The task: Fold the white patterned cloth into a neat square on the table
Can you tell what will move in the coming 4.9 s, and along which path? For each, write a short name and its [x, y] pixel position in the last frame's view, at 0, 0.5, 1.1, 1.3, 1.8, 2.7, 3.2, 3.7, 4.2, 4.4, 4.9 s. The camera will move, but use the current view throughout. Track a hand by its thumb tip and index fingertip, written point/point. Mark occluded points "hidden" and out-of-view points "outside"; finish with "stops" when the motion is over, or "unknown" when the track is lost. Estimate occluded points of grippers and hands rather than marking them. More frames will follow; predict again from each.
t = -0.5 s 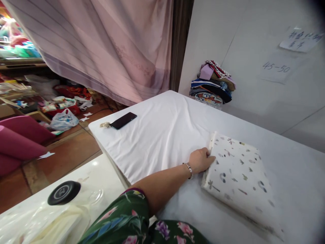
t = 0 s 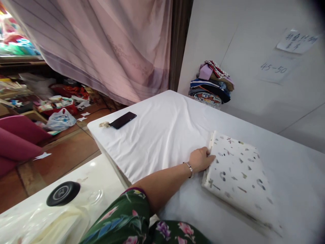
white patterned cloth: [239, 178] [235, 172] [227, 172] [227, 172] [227, 169] [230, 170] [235, 167] [236, 169] [233, 170] [235, 171] [242, 181]
left hand: [215, 157]/[209, 157] [212, 155]/[208, 156] [211, 156]/[208, 156] [211, 156]/[208, 156] [210, 157]/[207, 157] [211, 156]/[207, 156] [208, 153]/[207, 156] [206, 152]/[207, 156] [213, 153]/[208, 150] [212, 155]/[208, 150] [221, 175]/[216, 169]

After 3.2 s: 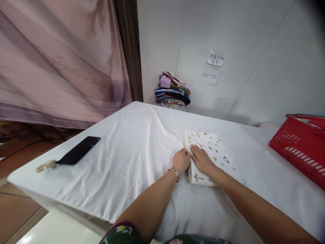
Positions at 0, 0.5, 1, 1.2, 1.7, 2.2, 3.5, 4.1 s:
white patterned cloth: [209, 156] [211, 157] [209, 159] [210, 159] [217, 165] [225, 163] [222, 164] [226, 160]
left hand: [187, 153]/[188, 155] [186, 153]/[188, 155] [191, 151]/[187, 150] [191, 153]/[187, 150] [202, 167]/[197, 164] [200, 152]/[198, 144] [190, 150]/[190, 145] [199, 153]/[201, 148]
right hand: [192, 156]/[189, 148] [185, 187]/[183, 168] [233, 167]/[235, 158] [231, 167]/[233, 157] [234, 169]/[231, 160] [214, 197]/[210, 179] [235, 153]/[232, 146] [228, 186]/[223, 170]

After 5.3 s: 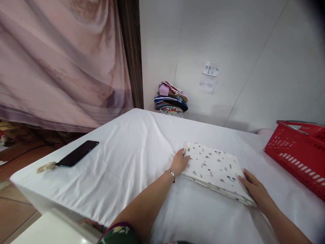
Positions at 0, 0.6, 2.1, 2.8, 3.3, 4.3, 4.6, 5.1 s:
white patterned cloth: [215, 169] [215, 169] [213, 169] [214, 168] [213, 166] [209, 164] [211, 164] [212, 165]
left hand: [189, 156]/[185, 150] [191, 160]/[186, 157] [188, 159]/[185, 156] [188, 159]/[185, 155] [188, 159]/[185, 155] [188, 157]/[184, 153] stops

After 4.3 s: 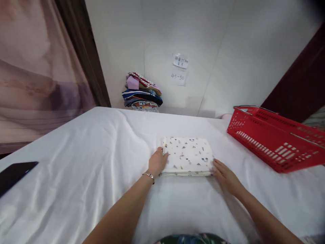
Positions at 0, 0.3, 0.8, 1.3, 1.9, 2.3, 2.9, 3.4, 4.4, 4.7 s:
white patterned cloth: [187, 156] [189, 155] [189, 156] [190, 159] [194, 161] [190, 162] [193, 163] [188, 153] [177, 142] [177, 142]
left hand: [167, 154]/[163, 151] [169, 154]/[160, 149] [171, 157]/[161, 151] [169, 160]/[159, 152] [178, 153]/[172, 143] [181, 154]/[175, 144] [170, 144]/[162, 142] [166, 136]/[159, 132] [163, 157]/[164, 152] [162, 154]/[164, 153]
right hand: [213, 170]/[210, 163] [216, 161]/[217, 158] [216, 161]/[214, 157] [215, 167]/[215, 160] [207, 159]/[205, 149] [194, 154]/[193, 146] [205, 144]/[209, 141] [201, 136]/[204, 131] [194, 153]/[190, 150] [195, 152]/[191, 151]

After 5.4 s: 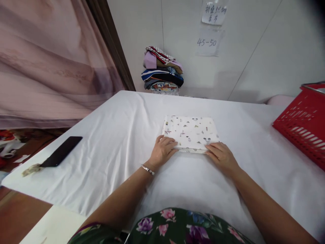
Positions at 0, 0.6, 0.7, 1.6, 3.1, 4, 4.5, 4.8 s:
white patterned cloth: [190, 134] [190, 133] [190, 133] [190, 134] [190, 136] [189, 137] [190, 138] [193, 141]
left hand: [177, 149]/[178, 145] [179, 149]/[181, 146] [180, 150]/[181, 146] [179, 150]/[181, 147] [173, 151]/[182, 147] [165, 147]/[166, 148] [160, 147]/[160, 138] [161, 151]/[164, 141]
right hand: [209, 152]/[205, 147] [208, 151]/[203, 148] [207, 152]/[203, 148] [206, 151]/[202, 150] [208, 154]/[199, 152] [215, 147]/[214, 143] [212, 141]/[219, 135] [216, 147]/[222, 140]

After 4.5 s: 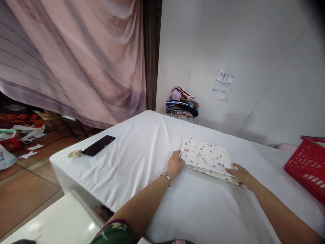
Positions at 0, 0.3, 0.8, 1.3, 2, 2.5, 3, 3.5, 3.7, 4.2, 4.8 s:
white patterned cloth: [207, 159] [210, 163] [207, 161] [208, 162] [202, 163] [201, 162] [201, 162] [202, 161] [204, 160] [207, 161] [207, 157]
left hand: [180, 160]/[181, 153] [181, 164]/[184, 156] [182, 164]/[186, 158] [183, 165]/[187, 160] [184, 166]/[188, 161] [183, 165]/[187, 160] [183, 165]/[187, 160] [183, 165]/[187, 160] [182, 164]/[187, 160] [180, 163]/[184, 160] [182, 162]/[189, 160]
right hand: [227, 167]/[233, 163] [232, 173]/[236, 169] [200, 155]/[199, 147] [186, 146]/[187, 141] [187, 143]/[186, 140] [187, 142]/[187, 141] [186, 142]/[189, 143] [186, 145]/[187, 140] [184, 147]/[185, 141] [185, 155]/[182, 152] [199, 187]/[192, 174]

